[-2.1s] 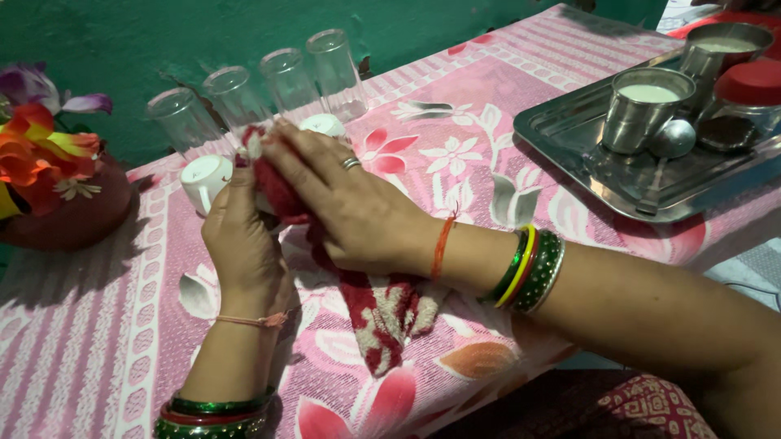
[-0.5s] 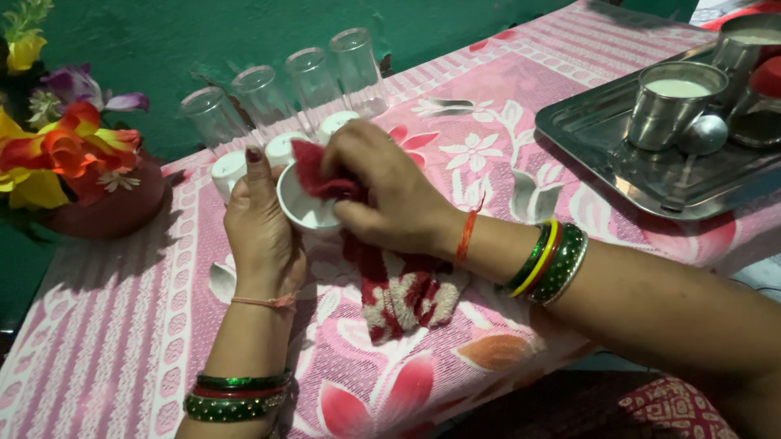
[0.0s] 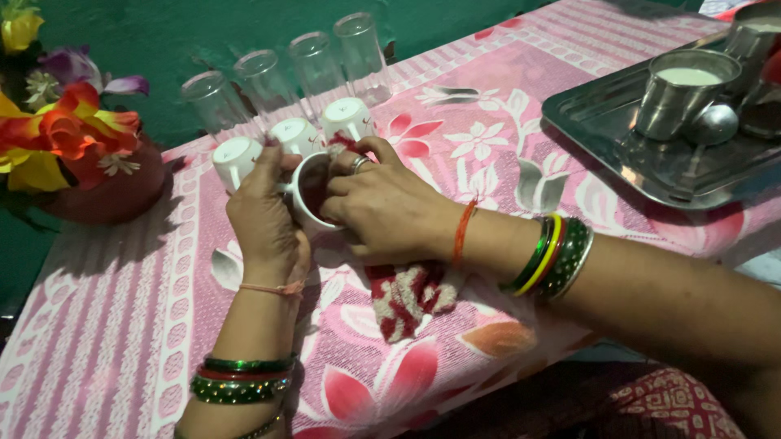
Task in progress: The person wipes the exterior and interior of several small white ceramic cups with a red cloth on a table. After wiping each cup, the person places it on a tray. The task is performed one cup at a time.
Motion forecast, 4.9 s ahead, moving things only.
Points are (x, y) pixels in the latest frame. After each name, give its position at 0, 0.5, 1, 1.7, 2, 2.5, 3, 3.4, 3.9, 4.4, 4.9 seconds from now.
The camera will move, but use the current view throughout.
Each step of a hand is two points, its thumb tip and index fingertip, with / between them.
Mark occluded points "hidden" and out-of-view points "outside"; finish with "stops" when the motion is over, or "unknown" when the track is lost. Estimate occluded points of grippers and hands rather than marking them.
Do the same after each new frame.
small white ceramic cup with red flower print: (314, 191) (316, 186) (316, 197) (315, 200) (318, 199) (319, 195) (324, 208) (319, 165) (311, 185) (323, 187) (324, 185)
red and cream patterned cloth: (403, 280) (400, 279) (402, 288) (407, 288) (403, 291) (403, 259) (402, 268) (392, 244) (395, 246) (394, 246) (405, 249)
left hand: (266, 148)/(286, 159) (291, 156)/(293, 159) (293, 163)/(295, 166) (297, 168)/(296, 172) (298, 169)/(296, 171) (280, 160)/(286, 160) (203, 158)/(290, 175) (342, 163)/(290, 130) (312, 208)/(292, 166) (328, 202)/(303, 157) (317, 206)/(304, 157)
right hand: (353, 244)/(336, 219) (343, 245)/(343, 220) (341, 251)/(337, 224) (337, 260)/(324, 235) (351, 256)/(333, 229) (348, 163)/(319, 99) (335, 186)/(317, 156) (350, 153)/(345, 148) (349, 129)/(340, 91) (337, 138)/(326, 136) (349, 154)/(333, 139)

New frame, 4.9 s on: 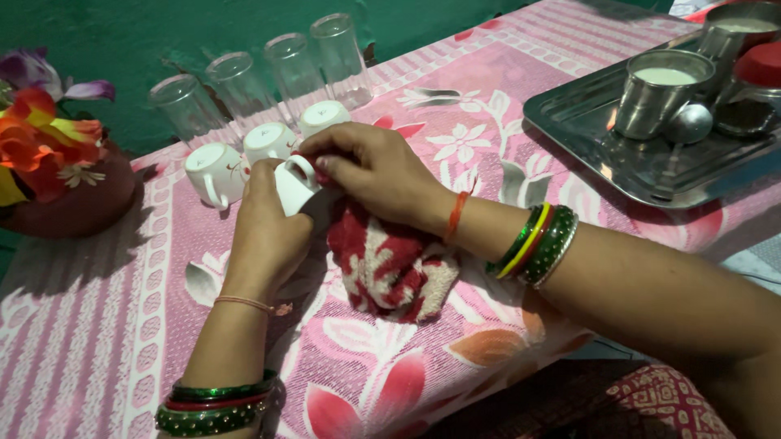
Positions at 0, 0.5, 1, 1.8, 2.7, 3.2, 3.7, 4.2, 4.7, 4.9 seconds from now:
small white ceramic cup with red flower print: (303, 193) (306, 192) (308, 192) (308, 200) (288, 168) (295, 169) (310, 172) (303, 182) (294, 159) (291, 160)
red and cream patterned cloth: (386, 256) (384, 249) (384, 250) (391, 242) (377, 240) (384, 240) (388, 234) (390, 250) (383, 245) (382, 245)
left hand: (296, 215)/(281, 165) (304, 213)/(282, 165) (305, 217)/(287, 166) (330, 225)/(292, 185) (318, 185)/(283, 146) (333, 186)/(282, 139) (343, 195)/(287, 146) (340, 199)/(276, 133) (317, 167)/(264, 129) (317, 165)/(280, 138)
right hand: (326, 162)/(309, 147) (334, 158)/(322, 152) (328, 153)/(322, 154) (344, 163)/(336, 164) (317, 142)/(305, 117) (334, 141)/(311, 120) (348, 122)/(328, 96) (320, 155)/(301, 136) (336, 135)/(314, 145) (326, 140)/(310, 151)

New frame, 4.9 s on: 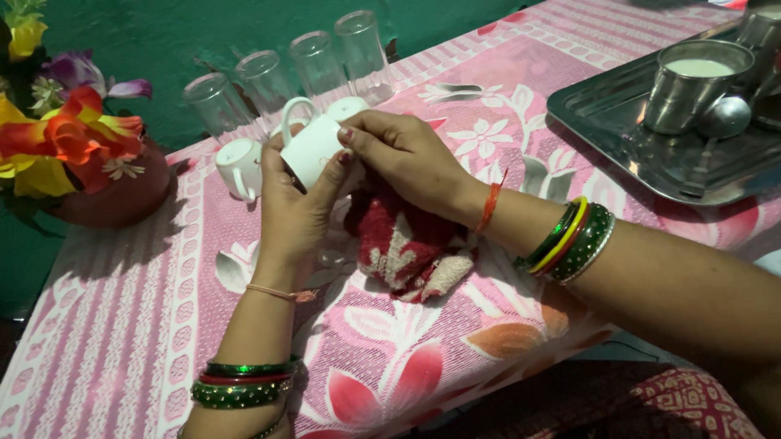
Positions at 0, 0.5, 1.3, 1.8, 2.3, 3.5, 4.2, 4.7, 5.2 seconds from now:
small white ceramic cup with red flower print: (317, 151) (344, 200) (335, 161) (338, 165) (319, 171) (305, 178) (310, 188) (313, 195) (321, 181)
red and cream patterned cloth: (405, 238) (424, 235) (402, 234) (408, 241) (403, 254) (406, 262) (409, 265) (396, 262) (401, 253)
left hand: (343, 156)/(307, 129) (357, 197)/(349, 166) (265, 142)/(319, 141) (264, 139)/(328, 138) (257, 149)/(308, 133) (218, 139)/(299, 133) (213, 161)/(304, 142) (205, 158)/(313, 153) (208, 160)/(310, 164)
right hand: (352, 131)/(336, 142) (359, 172)/(353, 185) (355, 112)/(339, 102) (353, 126)/(337, 96) (337, 150)/(317, 113) (326, 177)/(307, 128) (319, 215)/(287, 176) (319, 177)/(312, 147) (336, 147)/(326, 122)

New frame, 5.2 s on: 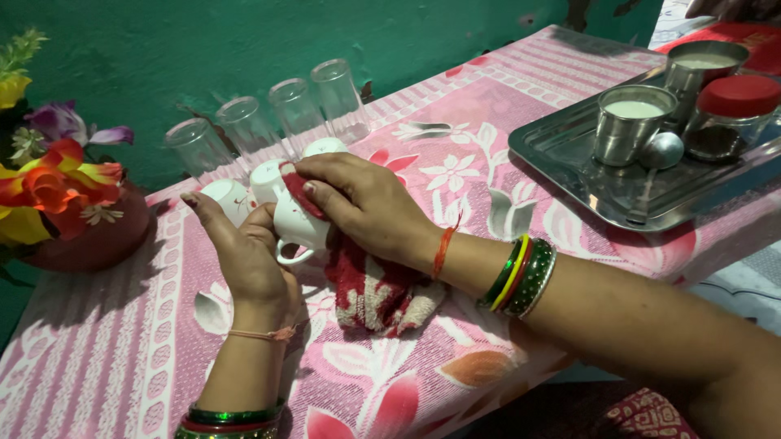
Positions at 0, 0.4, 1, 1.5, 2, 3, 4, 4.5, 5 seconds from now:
small white ceramic cup with red flower print: (300, 221) (289, 253) (319, 198) (331, 194) (300, 205) (335, 199) (311, 185) (294, 173) (301, 178)
red and cream patterned cloth: (378, 287) (381, 300) (381, 264) (389, 262) (391, 283) (394, 261) (388, 275) (397, 276) (396, 275)
left hand: (189, 207)/(290, 204) (196, 205)/(285, 192) (328, 220)/(327, 194) (345, 220)/(346, 194) (326, 211)/(323, 183) (337, 248)/(344, 204) (330, 221)/(328, 190) (320, 206)/(313, 178) (326, 211)/(322, 185)
right hand: (311, 190)/(301, 166) (298, 248)/(269, 227) (330, 149)/(314, 170) (344, 142)/(332, 150) (315, 213)/(283, 180) (347, 147)/(324, 166) (323, 182)/(310, 143) (328, 198)/(306, 157) (329, 190)/(314, 160)

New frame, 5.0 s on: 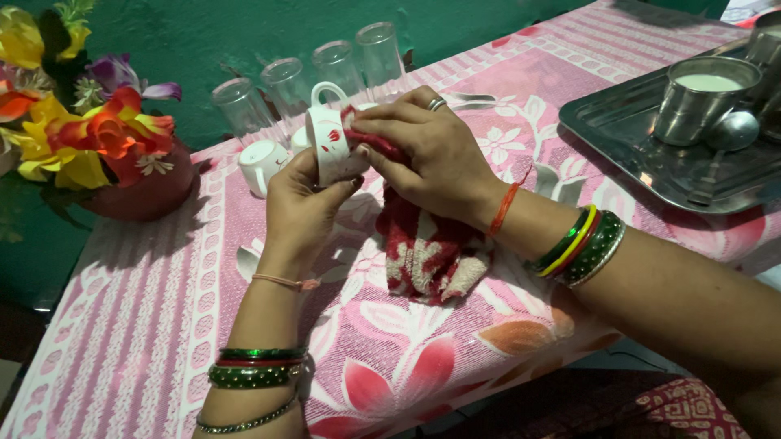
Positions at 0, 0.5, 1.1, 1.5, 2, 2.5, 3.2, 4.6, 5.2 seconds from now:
small white ceramic cup with red flower print: (333, 144) (312, 136) (319, 134) (317, 133) (335, 135) (354, 166) (349, 162) (347, 180) (352, 182)
red and cream patterned cloth: (427, 248) (427, 254) (421, 259) (425, 260) (428, 265) (428, 242) (422, 244) (430, 266) (424, 270)
left hand: (356, 180)/(354, 153) (334, 163)/(327, 138) (339, 177)/(341, 150) (338, 168)/(333, 139) (346, 176)/(343, 151) (358, 208)/(365, 179) (334, 156)/(350, 151) (326, 146)/(340, 145) (336, 148)/(345, 152)
right hand: (365, 156)/(352, 124) (358, 176)/(339, 142) (346, 187)/(321, 150) (348, 187)/(325, 157) (354, 195)/(318, 165) (371, 136)/(349, 154) (356, 194)/(345, 124) (371, 229)/(361, 196) (384, 233)/(373, 211)

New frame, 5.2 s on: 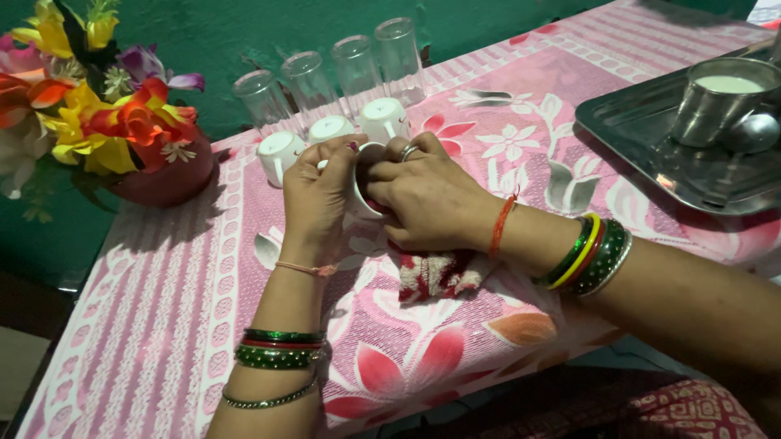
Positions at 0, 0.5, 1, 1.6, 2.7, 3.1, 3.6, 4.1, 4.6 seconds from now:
small white ceramic cup with red flower print: (364, 179) (364, 182) (353, 175) (353, 171) (325, 170) (341, 172) (329, 188) (331, 189) (327, 197)
red and cream patterned cloth: (434, 268) (438, 270) (437, 261) (434, 273) (420, 278) (431, 273) (437, 268) stops
left hand: (348, 146)/(357, 149) (351, 149)/(358, 148) (320, 147)/(324, 164) (247, 138)/(343, 150) (214, 153)/(302, 146) (235, 142)/(323, 154) (220, 141)/(314, 156) (239, 134)/(314, 171) (247, 148)/(308, 185)
right hand: (395, 230)/(384, 208) (392, 232)/(383, 214) (390, 219)/(361, 206) (389, 237)/(343, 227) (365, 234)/(334, 218) (382, 234)/(334, 217) (372, 228)/(339, 216) (383, 229)/(339, 214) (366, 215)/(344, 201)

